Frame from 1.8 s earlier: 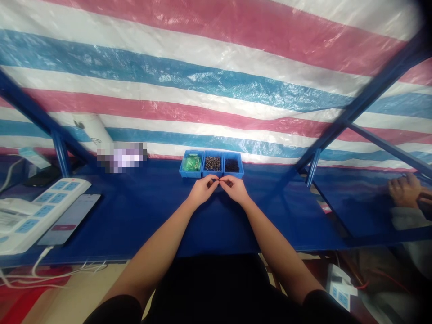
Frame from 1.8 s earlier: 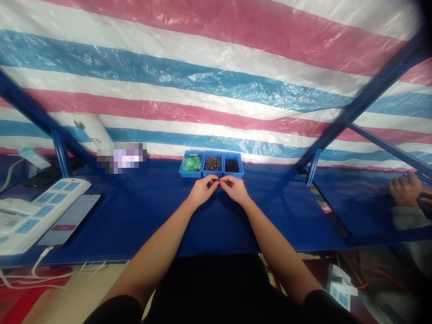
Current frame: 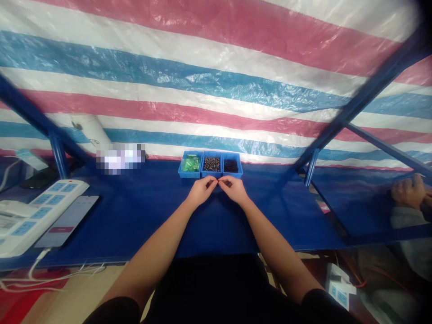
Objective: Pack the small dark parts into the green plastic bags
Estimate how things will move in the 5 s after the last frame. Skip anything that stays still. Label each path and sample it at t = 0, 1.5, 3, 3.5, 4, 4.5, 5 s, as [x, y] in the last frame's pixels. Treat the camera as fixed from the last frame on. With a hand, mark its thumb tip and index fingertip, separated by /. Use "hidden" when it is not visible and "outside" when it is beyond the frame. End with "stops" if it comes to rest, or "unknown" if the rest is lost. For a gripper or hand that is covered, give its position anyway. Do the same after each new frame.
right hand: [221, 183]/[219, 181] [221, 183]/[218, 181] [221, 183]/[220, 180] [221, 183]/[220, 180] [230, 172]/[231, 167] [219, 188]/[217, 186] [221, 187]/[219, 188]

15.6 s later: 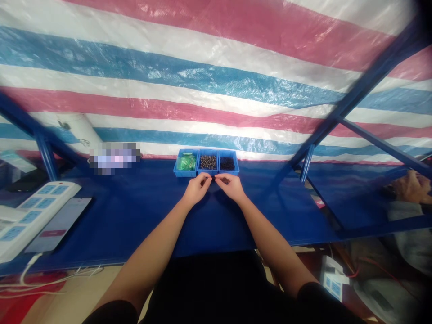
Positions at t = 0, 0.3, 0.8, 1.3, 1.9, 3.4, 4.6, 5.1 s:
right hand: [217, 180]/[215, 177] [217, 180]/[216, 178] [229, 168]/[229, 165] [220, 179]/[217, 177] [216, 185]/[212, 183] [213, 183]/[217, 179] [217, 180]/[218, 177] [217, 180]/[216, 178]

